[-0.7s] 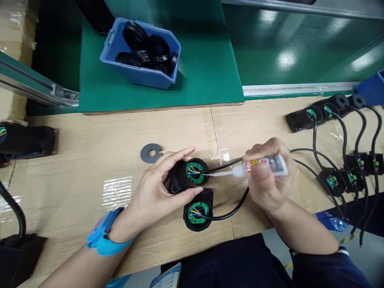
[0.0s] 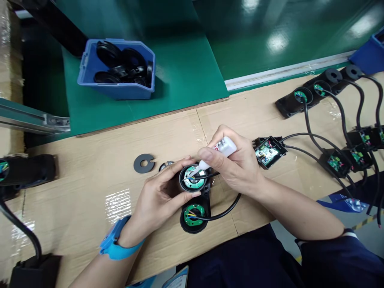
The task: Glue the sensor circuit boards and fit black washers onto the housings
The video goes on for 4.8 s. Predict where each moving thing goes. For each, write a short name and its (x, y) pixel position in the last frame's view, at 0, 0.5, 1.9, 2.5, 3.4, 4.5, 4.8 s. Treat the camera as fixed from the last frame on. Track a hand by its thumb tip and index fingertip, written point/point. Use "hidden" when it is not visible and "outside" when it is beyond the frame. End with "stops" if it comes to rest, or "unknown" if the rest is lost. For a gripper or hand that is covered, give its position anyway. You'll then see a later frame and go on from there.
white glue bottle: (218, 152) (224, 148) (188, 79) stops
black slotted washer: (166, 166) (166, 166) (110, 208) (143, 264) (137, 284) (188, 234) (191, 233)
black sensor housing with cable: (193, 178) (193, 177) (190, 171) stops
black sensor housing with cable: (195, 214) (195, 214) (195, 214) (197, 212) (202, 208) stops
left hand: (199, 194)/(192, 161) (198, 193)/(193, 161) (135, 193)/(138, 186) (185, 215)/(162, 182) (184, 240)/(163, 216) (206, 234)/(203, 204) (212, 233)/(200, 202)
right hand: (194, 157)/(216, 157) (203, 145)/(220, 152) (233, 156)/(231, 142) (224, 217)/(208, 218) (225, 210)/(222, 215) (219, 245)/(210, 225) (216, 229)/(208, 217)

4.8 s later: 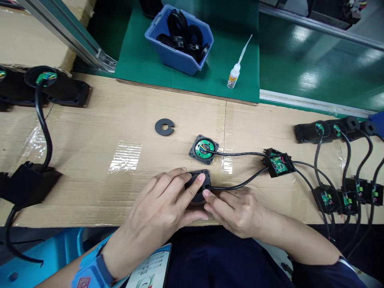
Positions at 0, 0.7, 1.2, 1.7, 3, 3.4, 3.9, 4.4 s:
left hand: (204, 207)/(206, 176) (191, 188)/(207, 182) (190, 187)/(207, 183) (195, 186)/(211, 180) (198, 187)/(213, 180) (197, 184)/(213, 178) (197, 191)/(210, 179) (171, 139)/(170, 112)
right hand: (208, 206)/(206, 193) (205, 208)/(205, 196) (206, 202)/(207, 195) (211, 200)/(206, 190) (224, 158)/(212, 149) (229, 158)/(222, 156) (210, 198)/(207, 190) (214, 196)/(208, 192)

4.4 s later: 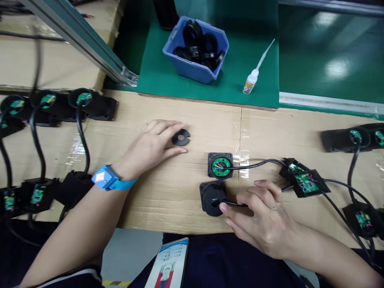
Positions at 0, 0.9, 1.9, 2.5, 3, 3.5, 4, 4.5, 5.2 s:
black slotted washer: (181, 138) (188, 150) (225, 161) (221, 164) (223, 169) (223, 164) stops
left hand: (186, 150)/(185, 123) (193, 161)/(194, 136) (227, 176)/(234, 153) (216, 164)/(228, 156) (228, 163)/(240, 158) (235, 159)/(235, 162) stops
right hand: (230, 212)/(224, 207) (233, 220)/(226, 204) (244, 181)/(242, 166) (233, 182)/(230, 170) (232, 180)/(232, 176) (238, 180)/(231, 178) (233, 245)/(230, 229) (240, 237)/(227, 220) (242, 243)/(235, 227)

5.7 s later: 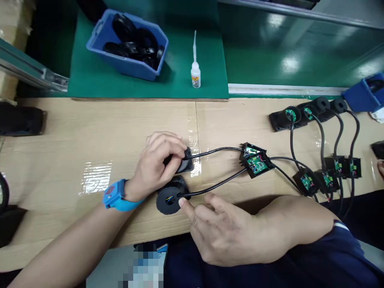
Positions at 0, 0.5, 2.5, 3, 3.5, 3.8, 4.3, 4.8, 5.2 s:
black slotted washer: (179, 160) (181, 162) (182, 169) (181, 166) (171, 160) (174, 159) (176, 164) (173, 165) (176, 164)
black sensor housing with cable: (181, 160) (184, 162) (182, 171) (183, 169) (171, 166) (178, 170) (180, 176) stops
left hand: (182, 153)/(184, 157) (176, 164)/(189, 165) (174, 168)/(190, 167) (186, 182)/(192, 164) (183, 174)/(191, 163) (175, 176)/(183, 163) (170, 188)/(175, 172) (169, 189)/(169, 157) (177, 185)/(167, 158)

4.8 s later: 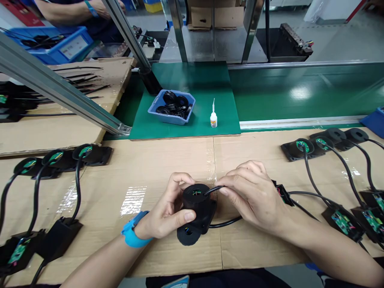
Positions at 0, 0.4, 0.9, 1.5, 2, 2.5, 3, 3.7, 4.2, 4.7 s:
black slotted washer: (188, 233) (188, 233) (188, 233) (188, 233) (188, 233) (188, 233) (188, 233) (191, 220) (185, 204) (238, 165)
black slotted washer: (196, 194) (199, 192) (199, 191) (202, 201) (205, 212) (204, 204) (201, 188) (186, 182) (189, 178) (253, 151)
black sensor housing with cable: (199, 205) (201, 203) (199, 206) (202, 215) (207, 225) (202, 213) (196, 189) (187, 184) (191, 181) (251, 154)
black sensor housing with cable: (190, 231) (190, 231) (190, 231) (190, 231) (190, 231) (190, 231) (190, 231) (188, 217) (186, 203) (236, 168)
left hand: (193, 215)/(194, 187) (199, 212)/(192, 187) (200, 211)/(186, 197) (207, 231)/(194, 193) (195, 228)/(194, 213) (197, 238)/(195, 175) (192, 205)/(191, 165) (182, 195)/(185, 171) (188, 212)/(180, 169) (238, 178)/(248, 150)
right hand: (223, 187)/(217, 186) (224, 184)/(219, 184) (203, 232)/(204, 189) (193, 233)/(192, 208) (200, 241)/(197, 216) (196, 234)/(197, 221) (206, 240)/(214, 223) (196, 228)/(190, 224) (216, 207)/(212, 199) (263, 180)/(261, 179)

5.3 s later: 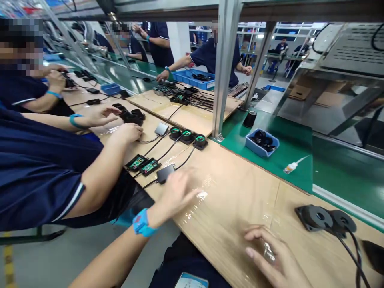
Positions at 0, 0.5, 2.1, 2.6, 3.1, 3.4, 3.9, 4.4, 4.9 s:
white glue bottle: (292, 167) (292, 167) (292, 167) (292, 167) (292, 167) (292, 167) (288, 167) (325, 194) (320, 224)
black sensor housing with cable: (200, 142) (200, 142) (263, 180) (255, 190) stops
black sensor housing with cable: (187, 137) (187, 137) (252, 183) (247, 208) (255, 212) stops
left hand: (201, 192)/(197, 172) (134, 187)/(133, 187) unknown
right hand: (247, 246)/(247, 242) (123, 231)/(139, 219) outside outside/(352, 286) (349, 259)/(345, 245) (313, 189)/(310, 185) (282, 168)/(285, 166) (314, 193)/(306, 191) (313, 223)/(301, 217)

